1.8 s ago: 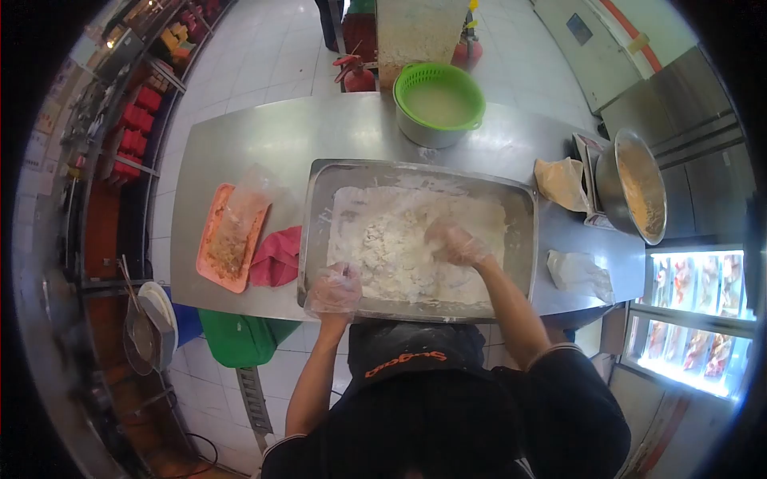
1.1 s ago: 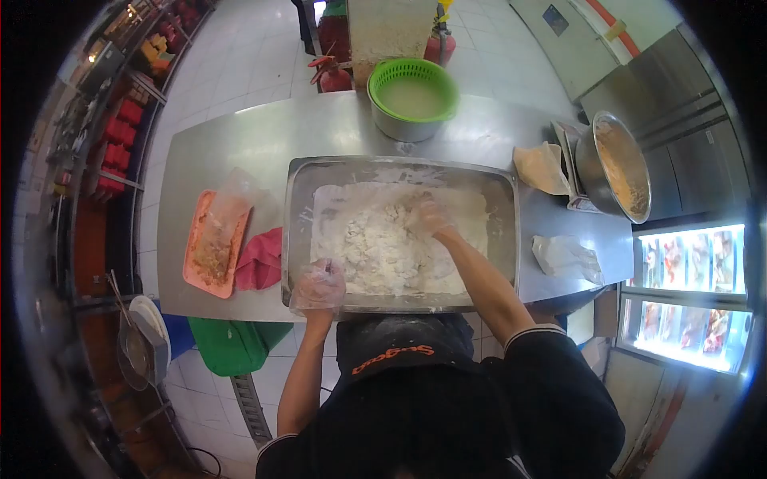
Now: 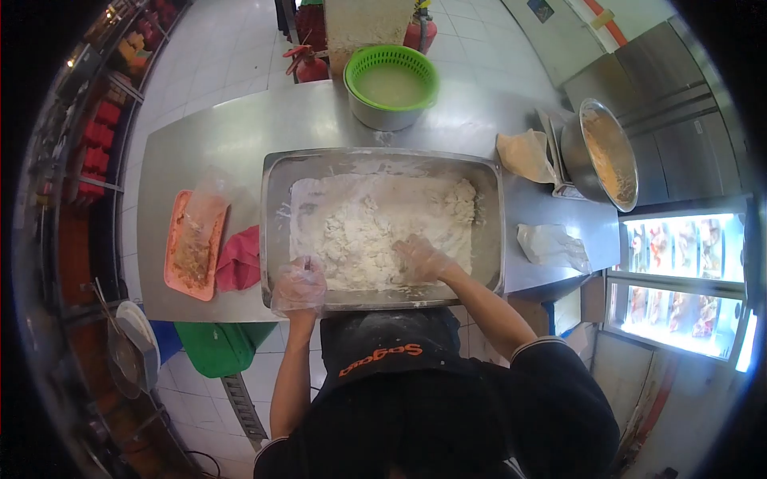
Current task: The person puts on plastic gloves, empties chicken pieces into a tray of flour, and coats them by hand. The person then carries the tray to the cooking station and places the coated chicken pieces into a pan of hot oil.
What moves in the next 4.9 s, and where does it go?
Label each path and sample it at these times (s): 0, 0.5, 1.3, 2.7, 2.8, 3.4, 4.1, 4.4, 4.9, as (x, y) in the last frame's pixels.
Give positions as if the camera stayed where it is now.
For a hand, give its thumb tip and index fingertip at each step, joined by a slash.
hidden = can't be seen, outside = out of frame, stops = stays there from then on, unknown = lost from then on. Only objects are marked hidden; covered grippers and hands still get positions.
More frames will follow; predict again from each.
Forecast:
steel tray of flour: (383, 229) (379, 227) (373, 225) (370, 226) (377, 227) (410, 234) (392, 226) (382, 227) (381, 224)
flour-coated chicken pieces: (403, 253) (452, 203) (331, 239) (352, 225) (350, 231) (359, 233) (375, 223) (458, 192) (374, 227)
right hand: (403, 268)/(398, 248) (449, 204)/(451, 193) (330, 250)/(323, 231) (351, 249)/(338, 216) (350, 262)/(332, 221) (358, 252)/(356, 238) (374, 242)/(370, 216) (444, 192)/(455, 174) (360, 240)/(365, 219)

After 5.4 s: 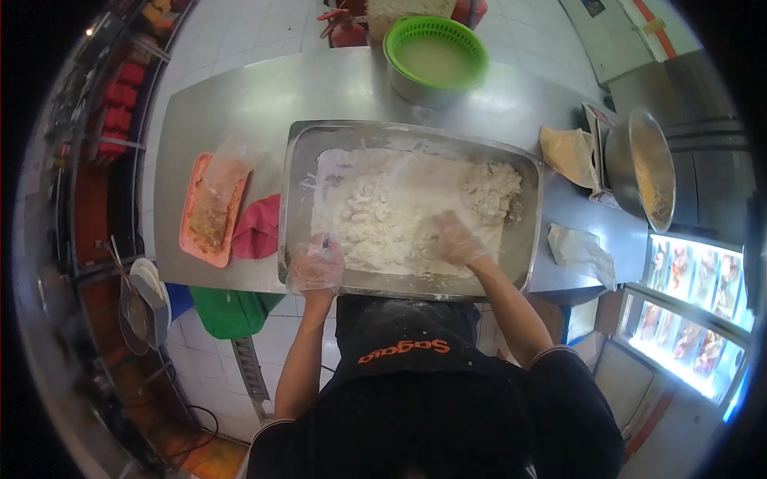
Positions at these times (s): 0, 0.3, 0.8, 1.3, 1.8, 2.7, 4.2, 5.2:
steel tray of flour: (411, 211) (413, 212) (414, 213) (410, 210) (399, 210) (397, 209) (386, 212) (395, 211)
flour-coated chicken pieces: (436, 234) (433, 229) (452, 217) (381, 241) (366, 182) (364, 173) (418, 175) (368, 206)
right hand: (429, 241)/(430, 225) (430, 237)/(427, 230) (453, 219)/(449, 216) (381, 256)/(377, 227) (358, 202)/(358, 174) (360, 180)/(357, 166) (403, 190)/(408, 179) (358, 208)/(367, 184)

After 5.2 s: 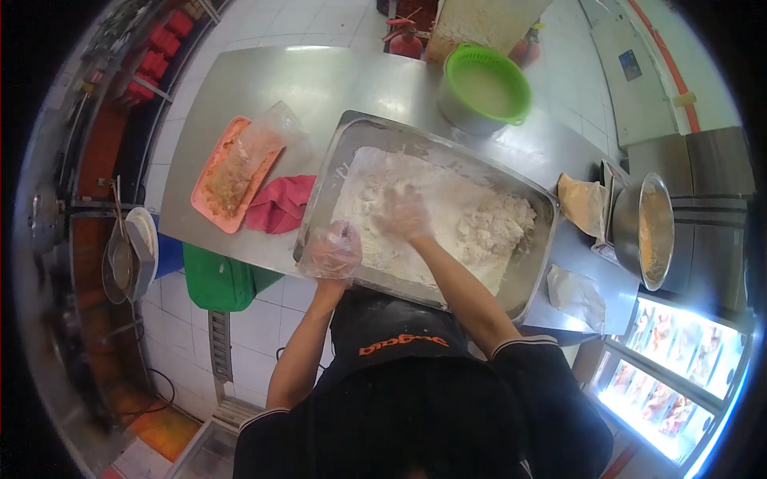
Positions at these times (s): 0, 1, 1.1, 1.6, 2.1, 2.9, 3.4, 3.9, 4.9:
flour-coated chicken pieces: (393, 208) (414, 187) (415, 187) (402, 214) (419, 220) (467, 209) (376, 246) (420, 202) (421, 207)
right hand: (383, 208)/(397, 188) (408, 195)/(403, 183) (415, 194)/(412, 182) (398, 214)/(397, 210) (414, 216)/(415, 207) (453, 208)/(457, 199) (373, 260)/(377, 232) (409, 206)/(417, 188) (416, 208)/(414, 202)

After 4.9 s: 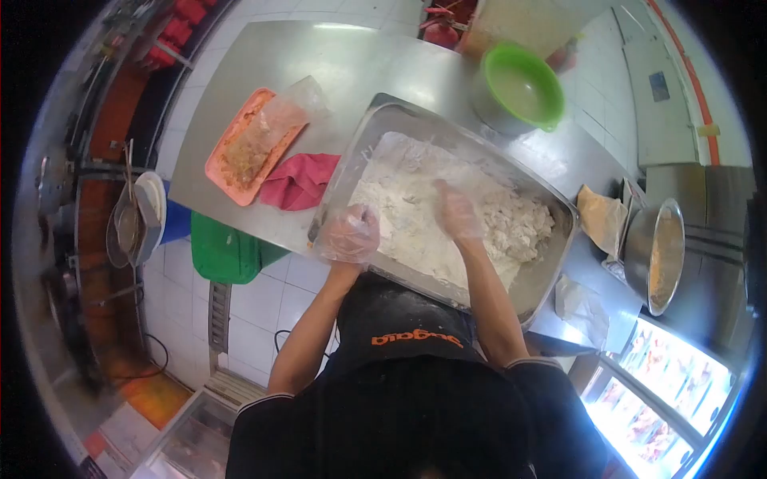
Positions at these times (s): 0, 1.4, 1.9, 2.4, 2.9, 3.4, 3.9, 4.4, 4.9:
flour-coated chicken pieces: (443, 200) (500, 220) (390, 219) (436, 180) (411, 195) (417, 165) (506, 215) (396, 248) (461, 197)
left hand: (369, 213)/(365, 219) (376, 214)/(371, 219) (375, 214)/(369, 217) (372, 212)/(368, 219) (373, 213)/(367, 217) (372, 206)/(366, 205) (376, 205)/(372, 205) (380, 231)/(376, 233) (379, 233)/(374, 239)
right hand: (438, 201)/(436, 194) (487, 209)/(497, 191) (376, 235)/(372, 210) (426, 187)/(427, 176) (408, 197)/(408, 187) (413, 167)/(411, 156) (494, 204)/(498, 192) (389, 256)/(394, 245) (442, 197)/(450, 182)

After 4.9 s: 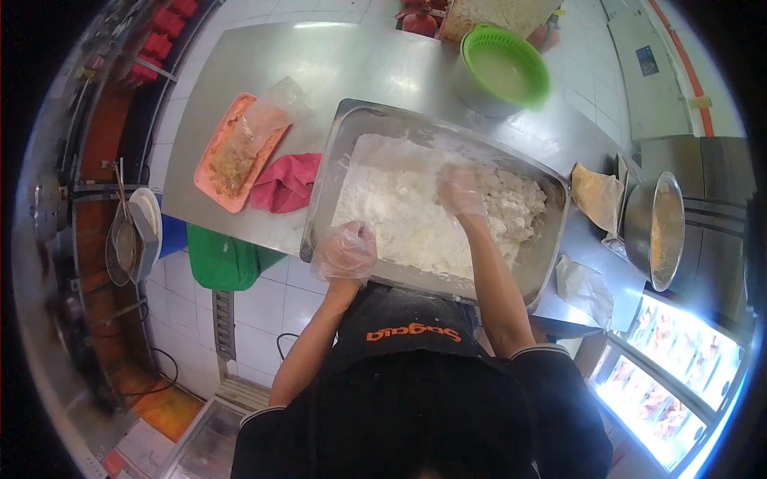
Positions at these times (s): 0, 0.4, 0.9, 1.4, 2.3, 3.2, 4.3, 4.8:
steel tray of flour: (435, 205) (433, 203) (436, 205) (436, 204) (441, 205) (441, 208) (430, 208) (417, 208)
flour-coated chicken pieces: (449, 184) (407, 204) (435, 189) (468, 191) (504, 204) (433, 212) (410, 202) (464, 209)
left hand: (367, 228)/(363, 234) (366, 227)/(363, 230) (366, 228)/(363, 234) (367, 228)/(363, 233) (369, 226)/(365, 230) (370, 225)/(365, 227) (350, 235)/(350, 225) (362, 229)/(356, 232)
right hand: (429, 186)/(438, 170) (400, 210)/(396, 198) (425, 191)/(427, 178) (458, 190)/(458, 178) (487, 203)/(491, 189) (414, 225)/(426, 208) (405, 203)/(401, 191) (450, 201)/(453, 196)

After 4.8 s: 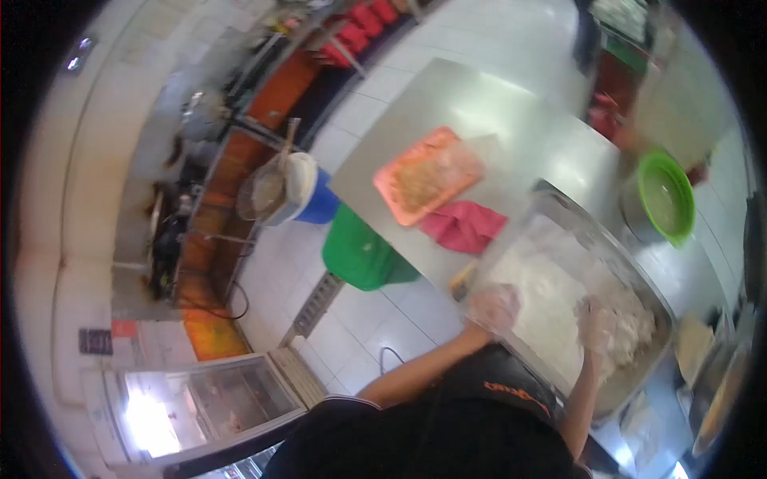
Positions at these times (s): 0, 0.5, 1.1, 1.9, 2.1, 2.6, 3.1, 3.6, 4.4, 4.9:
flour-coated chicken pieces: (592, 316) (572, 353) (541, 301) (532, 280) (527, 266) (538, 290) (625, 324) (541, 286) (626, 328) (626, 328)
left hand: (512, 296)/(506, 296) (528, 298)/(518, 275) (549, 290)/(556, 298) (528, 284)/(520, 274) (532, 275)/(525, 272) (541, 287)/(539, 285) (532, 281)/(529, 268) (547, 280)/(545, 290) (549, 277)/(542, 263) (578, 282)/(580, 278)
right hand: (585, 304)/(589, 301) (570, 352)/(575, 352) (563, 297)/(556, 298) (585, 295)/(585, 294) (576, 290)/(580, 285) (542, 301)/(547, 291) (620, 322)/(632, 312) (533, 293)/(549, 280) (577, 325)/(576, 329) (575, 281)/(573, 268)

